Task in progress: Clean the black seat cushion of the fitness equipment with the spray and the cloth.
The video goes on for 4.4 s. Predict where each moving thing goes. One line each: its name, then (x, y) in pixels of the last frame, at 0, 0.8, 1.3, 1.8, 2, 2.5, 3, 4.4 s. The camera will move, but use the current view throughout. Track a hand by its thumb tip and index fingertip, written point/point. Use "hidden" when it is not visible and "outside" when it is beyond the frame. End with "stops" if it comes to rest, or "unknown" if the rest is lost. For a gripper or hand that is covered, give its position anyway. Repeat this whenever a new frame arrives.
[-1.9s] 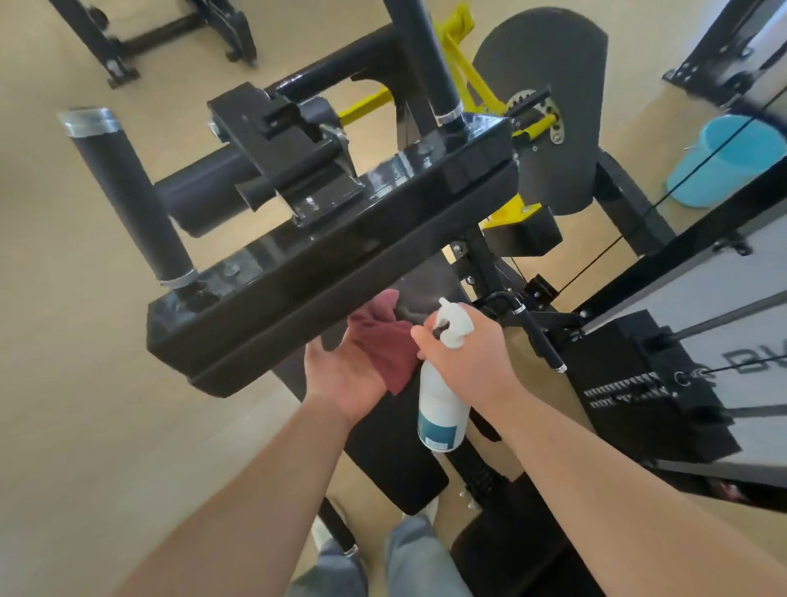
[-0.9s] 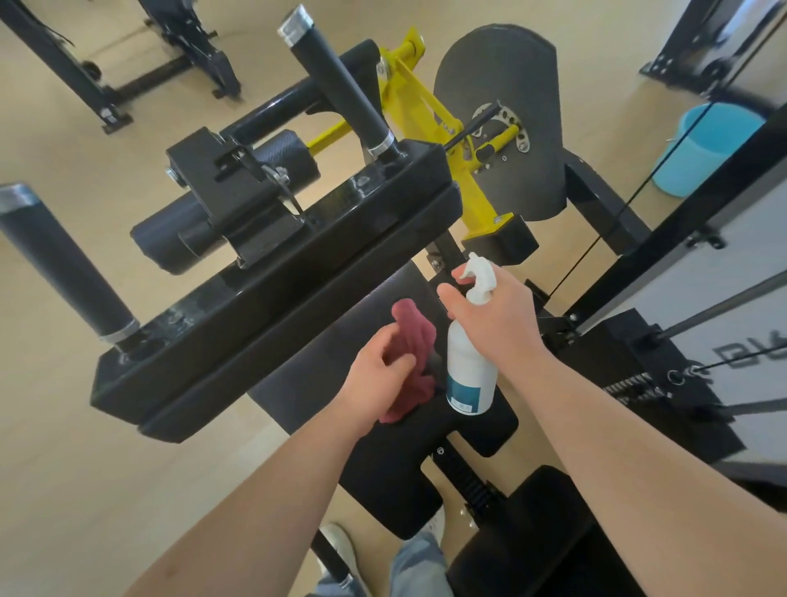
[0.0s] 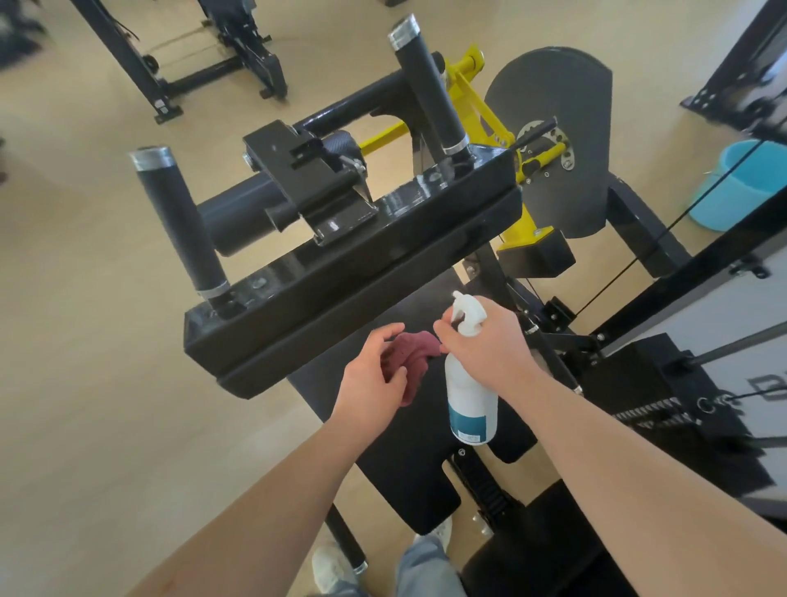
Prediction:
white spray bottle with teal label: (471, 379) (334, 481) (310, 524) (346, 476) (350, 470) (359, 493) (346, 477) (378, 478)
maroon and dark gray cloth: (411, 358) (288, 434) (254, 468) (276, 453) (285, 447) (295, 456) (237, 443) (277, 345)
left hand: (401, 366)/(398, 322) (280, 445)/(285, 400) (253, 460)/(241, 434) (259, 465)/(264, 433) (261, 476)/(273, 423) (243, 457)/(257, 439) (215, 430)/(241, 430) (262, 396)/(302, 357)
right hand: (439, 319)/(453, 319) (294, 414)/(303, 411) (275, 452)/(272, 414) (316, 409)/(319, 379) (325, 401)/(342, 373) (345, 419)/(361, 387) (308, 414)/(301, 393) (356, 407)/(349, 385)

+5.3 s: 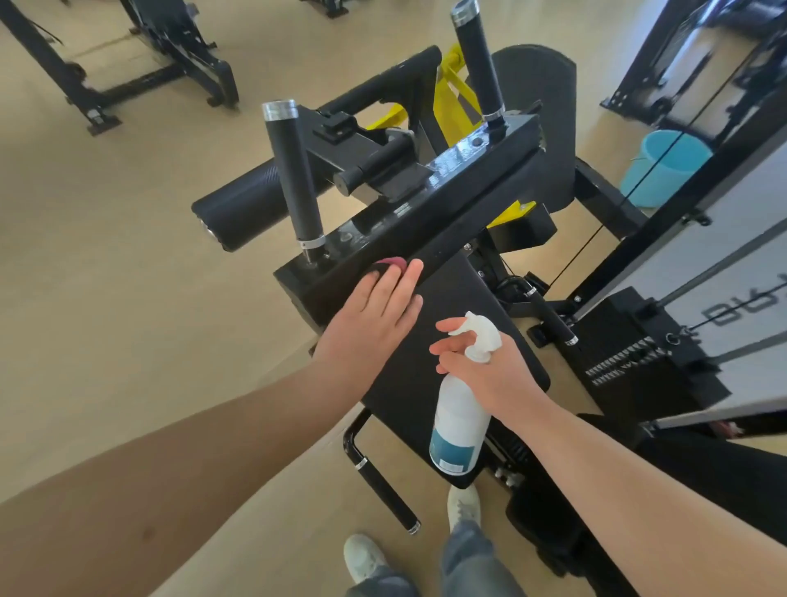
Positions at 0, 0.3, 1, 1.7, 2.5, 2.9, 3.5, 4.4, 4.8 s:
white spray bottle with teal label: (464, 404) (490, 363) (574, 304) (583, 312) (511, 349) (478, 374) (446, 416) (530, 372) (511, 355)
maroon and dark gray cloth: (385, 273) (420, 246) (524, 156) (535, 160) (444, 235) (390, 280) (362, 333) (470, 304) (460, 285)
left hand: (367, 335)/(413, 282) (397, 307)/(451, 256) (499, 220)/(552, 175) (513, 215)/(539, 184) (416, 292)/(442, 262) (365, 335)/(389, 306) (363, 405)/(381, 380) (467, 325)/(483, 296) (455, 303)/(467, 272)
right hand: (437, 345)/(436, 335) (463, 310)/(462, 298) (551, 261)/(556, 251) (558, 268)/(562, 259) (478, 298)/(479, 287) (440, 322)/(440, 313) (410, 360)/(403, 350) (507, 329)/(509, 322) (493, 319)/(493, 310)

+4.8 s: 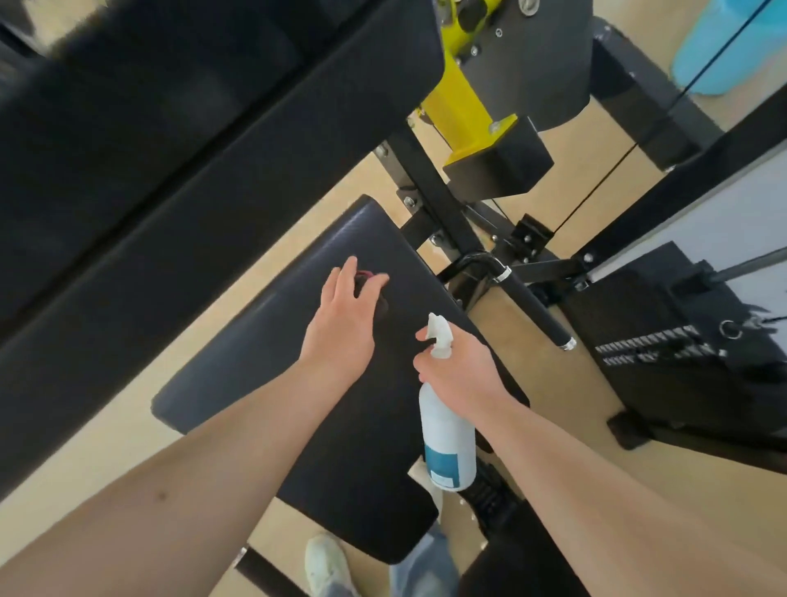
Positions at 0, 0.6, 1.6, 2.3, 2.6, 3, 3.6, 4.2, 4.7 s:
white spray bottle with teal label: (445, 415) (465, 383) (467, 416) (371, 524) (287, 585) outside outside outside outside
maroon and dark gray cloth: (366, 292) (402, 298) (386, 387) (217, 466) (67, 548) outside outside (53, 583) (109, 494)
left hand: (358, 324)/(378, 268) (418, 317)/(412, 269) (375, 401)/(388, 359) (243, 519)/(189, 403) (96, 588)/(61, 496) outside outside outside/(73, 454) (216, 523)/(152, 417)
right hand: (419, 350)/(422, 333) (452, 328)/(454, 313) (445, 344)/(449, 328) (326, 423)/(326, 386) (222, 477)/(219, 441) (120, 558)/(109, 518) (223, 542)/(221, 553) (300, 486)/(294, 456) (287, 482)/(280, 459)

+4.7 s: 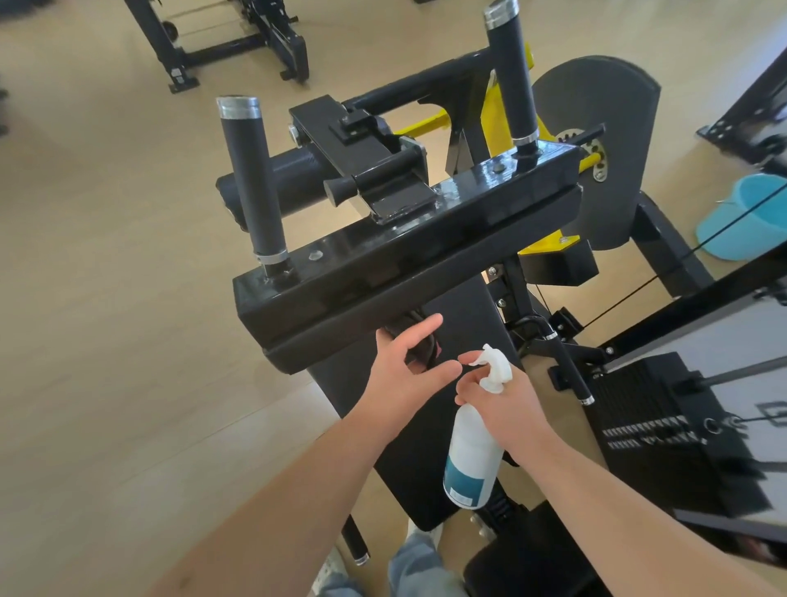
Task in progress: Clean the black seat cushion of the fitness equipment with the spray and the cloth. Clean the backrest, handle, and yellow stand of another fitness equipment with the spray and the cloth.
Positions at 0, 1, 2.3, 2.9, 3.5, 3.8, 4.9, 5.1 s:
white spray bottle with teal label: (477, 437) (552, 375) (509, 403) (429, 415) (406, 525) outside hidden hidden
maroon and dark gray cloth: (417, 340) (562, 255) (433, 320) (292, 383) (312, 414) (347, 504) hidden hidden
left hand: (462, 361)/(445, 314) (593, 275)/(595, 239) (417, 337)/(421, 322) (293, 398)/(301, 375) (304, 436)/(335, 429) (323, 517)/(354, 463) unknown
right hand: (458, 376)/(460, 362) (547, 326)/(554, 314) (497, 349)/(503, 334) (408, 363)/(411, 345) (394, 452)/(404, 432) (401, 564)/(413, 542) unknown

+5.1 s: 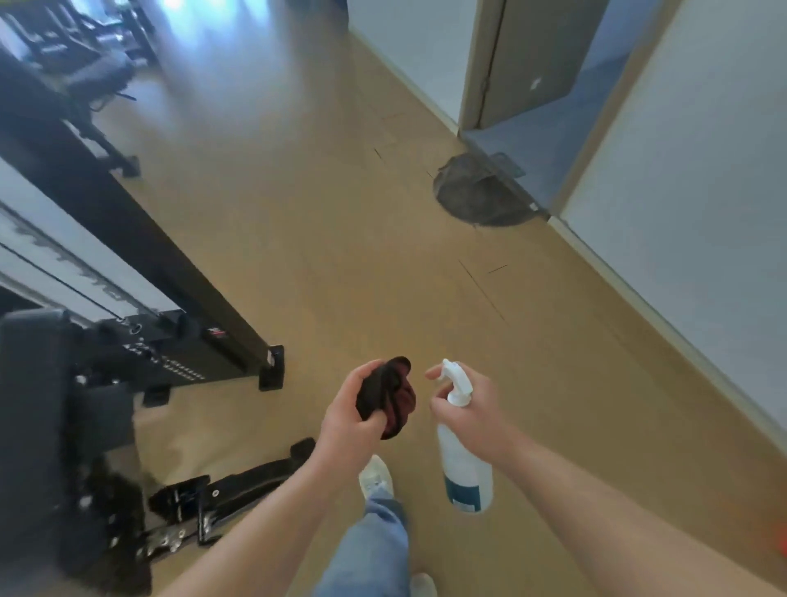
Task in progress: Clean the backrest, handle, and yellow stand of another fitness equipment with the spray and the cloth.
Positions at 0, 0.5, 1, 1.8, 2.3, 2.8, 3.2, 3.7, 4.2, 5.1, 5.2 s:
white spray bottle with teal label: (464, 444) (444, 213) (370, 91) (211, 36) (145, 2) outside outside outside outside outside outside
maroon and dark gray cloth: (386, 396) (396, 192) (330, 80) (174, 37) outside outside outside outside outside outside outside
left hand: (375, 415)/(386, 364) (384, 208)/(396, 171) (324, 96)/(324, 62) (168, 34)/(165, 28) outside outside outside outside outside outside outside
right hand: (439, 404)/(424, 383) (429, 194)/(422, 178) (353, 82)/(342, 68) (188, 33)/(180, 26) outside outside outside outside outside outside outside

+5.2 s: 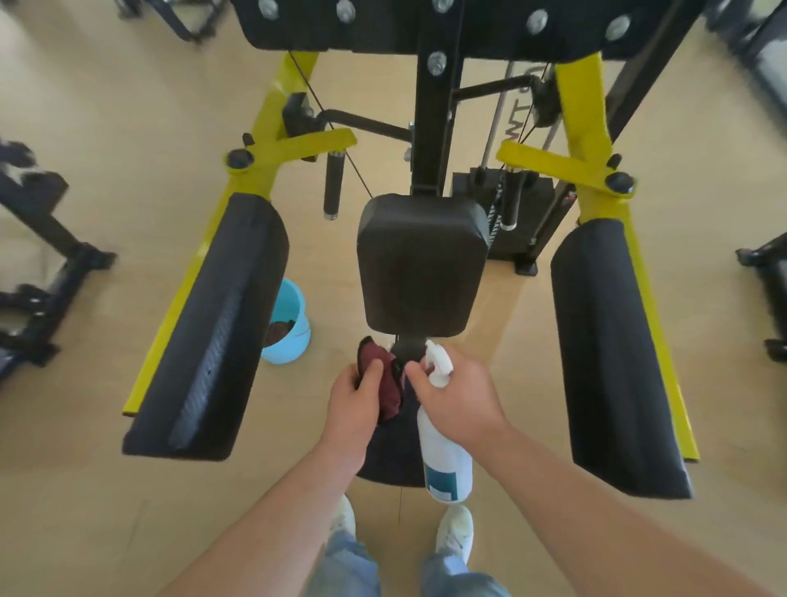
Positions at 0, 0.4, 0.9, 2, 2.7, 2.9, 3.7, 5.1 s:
white spray bottle with teal label: (444, 433) (446, 449) (417, 430) (441, 411) (458, 376) (484, 374) (469, 352) (490, 378)
maroon and dark gray cloth: (380, 378) (357, 364) (337, 357) (375, 326) (409, 247) (430, 247) (429, 244) (445, 304)
left hand: (376, 357)/(381, 363) (352, 341)/(349, 342) (328, 337)/(327, 335) (337, 247)/(354, 259) (405, 272)/(418, 193) (449, 266)/(461, 192) (445, 259)/(427, 192) (447, 319)/(485, 276)
right hand: (414, 361)/(426, 380) (431, 357)/(437, 380) (386, 339)/(400, 361) (423, 309)/(440, 324) (452, 282)/(465, 292) (482, 284)/(493, 296) (473, 271)/(483, 283) (498, 309)/(508, 311)

